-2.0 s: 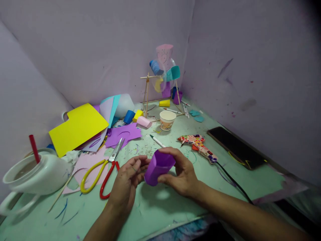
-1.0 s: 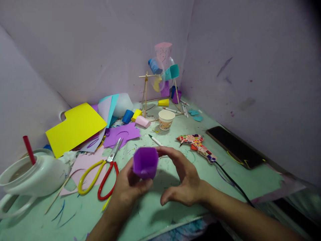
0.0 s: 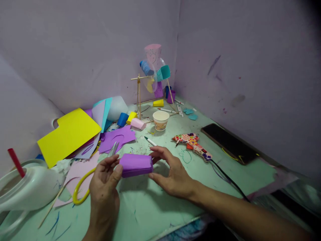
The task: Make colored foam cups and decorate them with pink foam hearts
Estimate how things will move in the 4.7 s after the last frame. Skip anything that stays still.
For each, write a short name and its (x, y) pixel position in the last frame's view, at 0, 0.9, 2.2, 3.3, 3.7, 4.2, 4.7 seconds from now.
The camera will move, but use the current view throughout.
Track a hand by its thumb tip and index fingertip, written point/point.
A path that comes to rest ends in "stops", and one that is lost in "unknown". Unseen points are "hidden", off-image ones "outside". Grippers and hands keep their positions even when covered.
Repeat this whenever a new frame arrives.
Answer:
purple foam cup: (136, 165) (138, 171) (139, 172) (129, 167) stops
floral patterned glue gun: (192, 143) (192, 143) (192, 143) (192, 143) (190, 141) (179, 149) (173, 165)
left hand: (123, 162)/(117, 158) (137, 169)/(138, 164) (138, 170)/(139, 164) (126, 164)/(123, 162) (129, 163)/(127, 162) (131, 165)/(128, 163) (132, 165)/(129, 165)
right hand: (150, 176)/(150, 149) (150, 176)/(147, 164) (150, 176)/(145, 164) (176, 144)/(175, 140) (190, 149)/(196, 149) (180, 167)/(178, 163) (176, 179)/(169, 174)

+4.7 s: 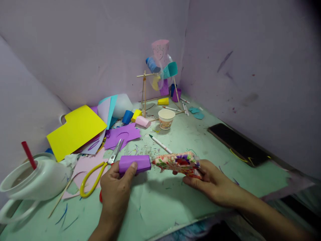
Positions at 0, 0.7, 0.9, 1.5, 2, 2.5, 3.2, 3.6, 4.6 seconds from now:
purple foam cup: (135, 164) (135, 164) (135, 164) (136, 164) (134, 164) (135, 164) (153, 176) (156, 174) (136, 163)
floral patterned glue gun: (180, 163) (176, 164) (176, 163) (176, 164) (177, 166) (176, 164) (196, 146) (196, 146) (198, 135)
left hand: (138, 162)/(135, 162) (139, 164)/(136, 168) (138, 163)/(136, 167) (138, 163)/(134, 167) (136, 162)/(134, 166) (137, 164)/(135, 167) (159, 187)/(160, 199) (158, 187)/(160, 197) (138, 159)/(133, 159)
right hand: (182, 177)/(175, 173) (180, 176)/(178, 178) (180, 176)/(179, 178) (179, 176)/(175, 174) (179, 179)/(168, 171) (180, 175)/(174, 173) (193, 158)/(198, 161) (196, 158)/(195, 159) (199, 140)/(196, 141)

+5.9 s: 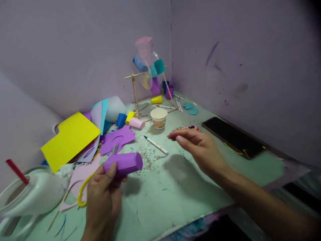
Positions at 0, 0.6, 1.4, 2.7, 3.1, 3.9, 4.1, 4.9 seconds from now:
purple foam cup: (123, 165) (138, 171) (129, 172) (133, 166) (132, 165) (109, 162) (109, 162) (145, 174)
small light pink foam cup: (137, 123) (137, 123) (137, 123) (137, 123) (137, 123) (130, 126) (135, 132) (162, 169)
left hand: (116, 164)/(114, 163) (138, 169)/(136, 169) (136, 181)/(138, 184) (134, 172)/(130, 162) (133, 171)/(128, 160) (105, 161)/(105, 157) (108, 161)/(107, 157) (154, 183)/(144, 169)
right hand: (175, 137)/(170, 136) (147, 134)/(133, 143) (137, 195)/(123, 160) (135, 181)/(125, 154) (135, 183)/(125, 152) (125, 124)/(127, 120) unknown

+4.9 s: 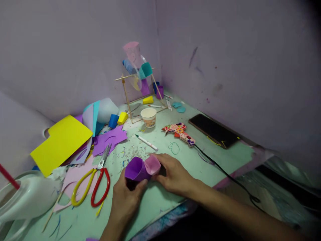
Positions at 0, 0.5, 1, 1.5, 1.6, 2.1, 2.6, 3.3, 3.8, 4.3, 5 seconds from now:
purple foam cup: (136, 170) (138, 170) (137, 172) (137, 171) (137, 171) (137, 171) (130, 168) (132, 171) (120, 169) (117, 169) (121, 168)
small light pink foam cup: (152, 164) (154, 164) (153, 165) (154, 165) (153, 165) (153, 166) (150, 158) (148, 162) (132, 133) (116, 121) (110, 131)
left hand: (145, 177)/(136, 166) (148, 178)/(138, 166) (147, 178)/(137, 165) (148, 181)/(140, 169) (148, 181)/(141, 170) (148, 180)/(142, 172) (141, 176)/(138, 171) (135, 183)/(135, 177) (116, 176)/(120, 176) (115, 172)/(121, 168) (124, 175)/(125, 161)
right hand: (155, 177)/(150, 167) (157, 178)/(151, 162) (153, 178)/(150, 162) (159, 179)/(150, 156) (161, 177)/(152, 153) (155, 177)/(149, 164) (156, 166)/(154, 155) (148, 162)/(146, 165) (132, 138)/(130, 136) (115, 120)/(118, 119) (116, 164)/(117, 152)

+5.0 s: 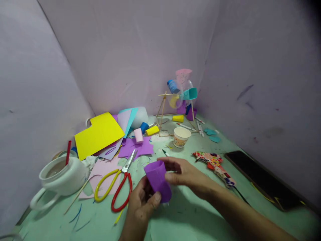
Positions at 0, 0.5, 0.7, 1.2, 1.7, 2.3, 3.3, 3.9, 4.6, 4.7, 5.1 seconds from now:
purple foam cup: (158, 181) (178, 180) (178, 180) (174, 182) (178, 181) (177, 178) (176, 176) (179, 176) (177, 180) (177, 179) (179, 170)
scissors with red and yellow handles: (119, 179) (126, 174) (123, 175) (127, 177) (127, 177) (124, 172) (121, 178) (138, 189) (143, 191) (143, 192) (130, 179)
left hand: (163, 190)/(159, 174) (131, 180)/(128, 173) (126, 185)/(125, 174) (171, 184)/(172, 184) (172, 181)/(172, 189) (116, 188)/(121, 171) (126, 184)/(123, 174) (132, 196)/(137, 175) (135, 204)/(142, 179) (134, 201)/(141, 178) (122, 190)/(127, 174)
right hand: (161, 176)/(153, 162) (178, 197)/(172, 178) (178, 196)/(170, 178) (173, 191)/(164, 181) (170, 189)/(165, 180) (176, 177)/(173, 178) (175, 174)/(169, 172) (178, 174)/(170, 174) (176, 181)/(169, 179) (176, 179)/(169, 177) (179, 165)/(173, 165)

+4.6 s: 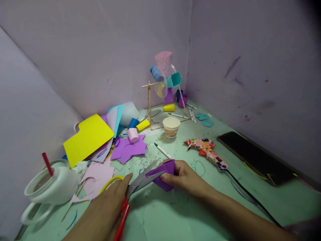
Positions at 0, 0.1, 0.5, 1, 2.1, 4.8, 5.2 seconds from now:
purple foam cup: (162, 175) (163, 174) (166, 164) (169, 158) (171, 156) (170, 161) (169, 160)
small light pink foam cup: (133, 135) (133, 135) (133, 135) (135, 128) (171, 156) (123, 139) (123, 139)
scissors with red and yellow handles: (126, 194) (125, 195) (117, 181) (124, 180) (124, 180) hidden (131, 153)
left hand: (125, 205)/(132, 178) (123, 202)/(131, 178) (114, 192)/(119, 175) (139, 132)/(126, 128) (163, 161)/(153, 150) unknown
right hand: (160, 178)/(156, 175) (160, 176)/(156, 173) (163, 160)/(161, 160) (166, 152)/(164, 153) (168, 150)/(163, 148) (167, 155)/(164, 155) (166, 154)/(163, 156)

